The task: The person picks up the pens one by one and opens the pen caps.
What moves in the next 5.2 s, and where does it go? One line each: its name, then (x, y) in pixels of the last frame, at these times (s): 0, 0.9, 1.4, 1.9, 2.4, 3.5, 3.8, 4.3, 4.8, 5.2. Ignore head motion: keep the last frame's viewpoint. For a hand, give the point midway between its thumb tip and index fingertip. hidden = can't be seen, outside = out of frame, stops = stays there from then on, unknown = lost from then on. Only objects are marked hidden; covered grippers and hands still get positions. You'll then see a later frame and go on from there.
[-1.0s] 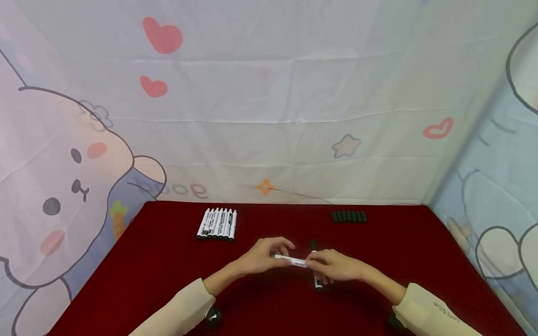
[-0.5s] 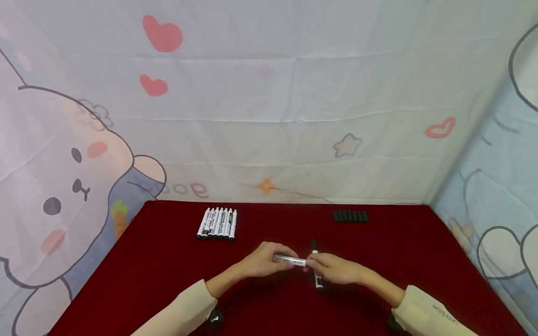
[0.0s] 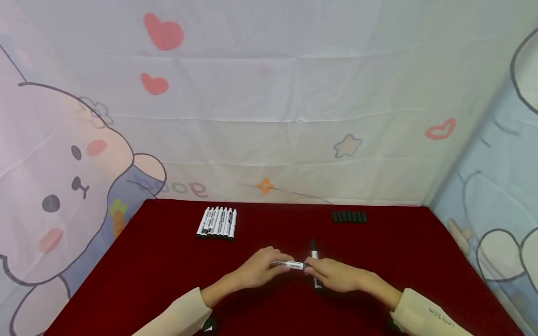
white marker pen: (288, 264) (288, 259) (270, 251) (261, 252) (251, 246) (198, 217) (192, 217) (194, 219) (197, 220) (198, 222)
black pen cap: (307, 266) (315, 258) (326, 259) (326, 265) (328, 268) stops
left hand: (289, 260) (282, 252) (270, 246) (262, 248) (253, 239) (202, 211) (197, 210) (199, 211) stops
right hand: (301, 265) (311, 258) (317, 255) (315, 262) (317, 264) stops

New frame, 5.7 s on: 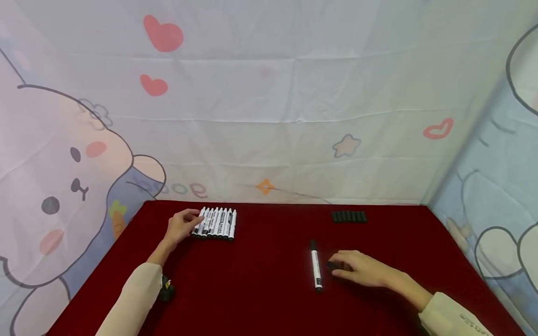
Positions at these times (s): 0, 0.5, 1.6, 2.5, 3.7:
black pen cap: (334, 266) (345, 259) (373, 211) (371, 216) (368, 216)
white marker pen: (316, 269) (316, 269) (316, 269) (312, 270) (293, 275)
black pen cap: (314, 245) (314, 245) (314, 245) (315, 246) (314, 277)
left hand: (204, 212) (226, 218) (303, 251) (310, 254) (290, 266)
right hand: (324, 262) (335, 255) (364, 210) (365, 206) (306, 263)

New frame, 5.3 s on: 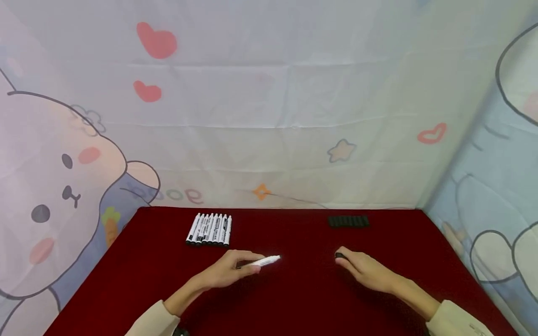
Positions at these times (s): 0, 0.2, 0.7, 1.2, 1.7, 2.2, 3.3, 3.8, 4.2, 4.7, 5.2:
white marker pen: (260, 262) (272, 267) (261, 264) (245, 254) (226, 243) (208, 230) (188, 226) (189, 227) (188, 228) (189, 227) hidden
black pen cap: (340, 256) (328, 268) (325, 279) (326, 284) (327, 287) (327, 285) (325, 291) (326, 292) (327, 292) (331, 288) hidden
left hand: (264, 259) (271, 262) (263, 259) (248, 249) (230, 237) (212, 224) (194, 219) stops
right hand: (326, 258) (320, 264) (316, 276) (316, 281) (316, 283) (316, 282) (316, 288) (317, 287) (318, 288) (320, 284) unknown

